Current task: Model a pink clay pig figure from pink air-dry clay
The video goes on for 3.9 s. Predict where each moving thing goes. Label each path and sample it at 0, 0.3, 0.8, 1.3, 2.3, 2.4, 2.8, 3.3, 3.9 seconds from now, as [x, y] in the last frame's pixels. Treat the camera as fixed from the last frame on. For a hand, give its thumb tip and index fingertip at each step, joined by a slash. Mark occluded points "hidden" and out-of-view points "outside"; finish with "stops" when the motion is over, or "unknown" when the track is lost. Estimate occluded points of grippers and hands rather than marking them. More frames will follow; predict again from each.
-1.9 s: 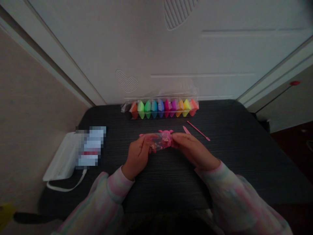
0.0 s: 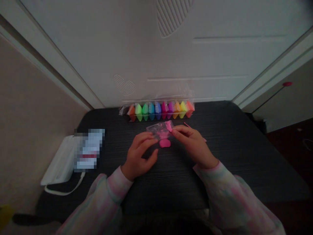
small clear plastic bag: [159, 130] [153, 143] [156, 146] [161, 122] [174, 114] [174, 113] [163, 126] [170, 116] [163, 121]
lump of pink clay: [140, 137] [140, 137] [140, 137] [140, 137] [141, 147] [141, 145] [148, 151] [162, 150] [151, 124]
left hand: [155, 150]/[159, 142] [149, 139]/[152, 135] [152, 139]/[157, 140] [134, 128]/[138, 123] [141, 147]/[141, 143] [142, 146]/[141, 143] [149, 151]/[148, 148] [163, 152]/[163, 152] [149, 126]/[149, 120]
right hand: [171, 132]/[169, 133] [163, 143]/[160, 144] [164, 140]/[158, 148] [175, 131]/[161, 126] [190, 123]/[176, 115] [193, 120]/[175, 116] [172, 128]/[162, 124] [190, 116]/[171, 116] [190, 123]/[162, 120]

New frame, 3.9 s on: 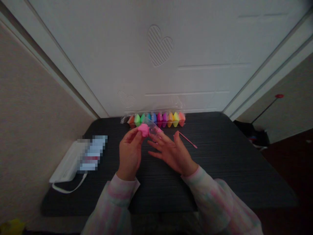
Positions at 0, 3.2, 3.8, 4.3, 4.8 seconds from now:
small clear plastic bag: [154, 129] [144, 134] [146, 112] [142, 101] [148, 109]
lump of pink clay: [143, 130] hidden [60, 63] hidden hidden
right hand: [176, 130]/[154, 128] [163, 143]/[151, 146] [168, 119]/[165, 117] [161, 118]/[155, 109] [165, 114]/[152, 125]

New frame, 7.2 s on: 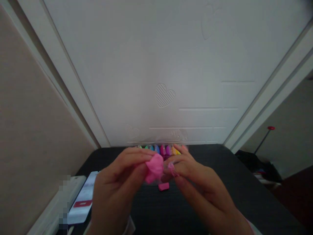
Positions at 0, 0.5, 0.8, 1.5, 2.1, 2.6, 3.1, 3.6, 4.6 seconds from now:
small clear plastic bag: [169, 170] [161, 167] [157, 166] [139, 169] [134, 174] [134, 174] [131, 175] [133, 174] [133, 174]
lump of pink clay: [155, 168] [162, 168] [118, 161] [85, 162] [73, 173] [77, 166] [75, 174] [104, 155] [162, 203]
left hand: [143, 163]/[150, 158] [152, 169]/[160, 163] [114, 155]/[112, 158] [75, 140]/[78, 152] [52, 145]/[65, 176] [73, 143]/[69, 144] [24, 155]/[66, 174] [79, 145]/[102, 148] [160, 194]/[171, 193]
right hand: [175, 180]/[164, 176] [176, 181]/[162, 180] [175, 176]/[167, 175] [146, 170]/[143, 170] [131, 197]/[132, 198] [138, 187]/[136, 185] [134, 196]/[129, 190] [152, 175]/[145, 164] [162, 228]/[160, 188]

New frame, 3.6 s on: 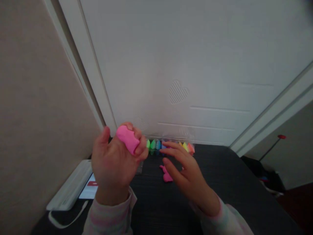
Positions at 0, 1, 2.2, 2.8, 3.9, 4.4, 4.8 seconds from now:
lump of pink clay: [128, 139] [168, 191] [153, 190] hidden [144, 181] stops
pink clay pig figure: [167, 174] [167, 174] [168, 176] [168, 185] stops
pink plastic clay knife: [191, 181] [191, 181] [191, 181] [191, 181] [183, 182] [181, 180] [180, 183]
left hand: [113, 126]/[129, 132] [167, 183]/[176, 183] [161, 184]/[164, 193] [156, 188]/[154, 187] [169, 202]/[173, 189] [170, 204]/[175, 190] [166, 197]/[170, 187]
right hand: [165, 163]/[159, 153] [166, 212]/[167, 178] [168, 187]/[170, 178] [171, 195]/[172, 184] [189, 184]/[185, 178] [184, 183]/[185, 182] [184, 184]/[181, 182]

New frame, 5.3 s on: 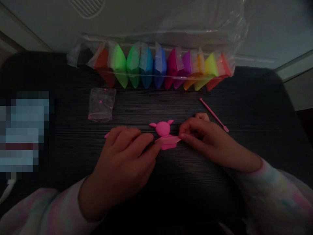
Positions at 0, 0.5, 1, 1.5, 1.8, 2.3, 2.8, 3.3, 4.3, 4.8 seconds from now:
pink plastic clay knife: [171, 140] [172, 140] [171, 138] [170, 143] [171, 146] [173, 147] [170, 149] [189, 126] [183, 138] [184, 140]
left hand: [152, 152]/[162, 144] [155, 153]/[163, 144] [154, 156]/[162, 148] [157, 156]/[162, 149] [152, 157]/[162, 150] [154, 155]/[162, 148] [151, 152]/[158, 147] [153, 150]/[166, 138] [155, 150]/[171, 146] [155, 151]/[171, 148]
right hand: [179, 136]/[180, 140] [180, 135]/[180, 138] [180, 133]/[180, 136] [178, 138]/[181, 140] [178, 140]/[182, 141] [178, 142]/[183, 142] [177, 143]/[180, 143] [202, 130]/[194, 127] [202, 151]/[191, 143] [203, 149]/[193, 143]

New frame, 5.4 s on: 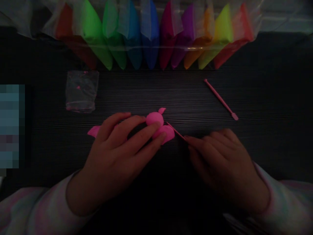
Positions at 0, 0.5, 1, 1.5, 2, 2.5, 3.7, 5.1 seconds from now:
pink clay pig figure: [159, 127] [159, 127] [159, 127] [159, 127] [159, 127] [159, 127] [165, 132] [166, 133]
pink plastic clay knife: [178, 133] [178, 131] [180, 131] [174, 131] [175, 129] [176, 129] [207, 114] [182, 157]
left hand: [149, 144]/[165, 138] [148, 145]/[165, 138] [149, 145]/[164, 138] [149, 144]/[165, 138] [149, 143]/[166, 137] [149, 146]/[168, 139] [147, 137]/[163, 121] [151, 144]/[163, 134]
right hand: [190, 150]/[183, 142] [192, 149]/[183, 139] [196, 149]/[184, 135] [195, 149]/[181, 135] [198, 144]/[181, 131] [202, 141]/[185, 130] [217, 135]/[218, 120] [198, 160]/[192, 162]

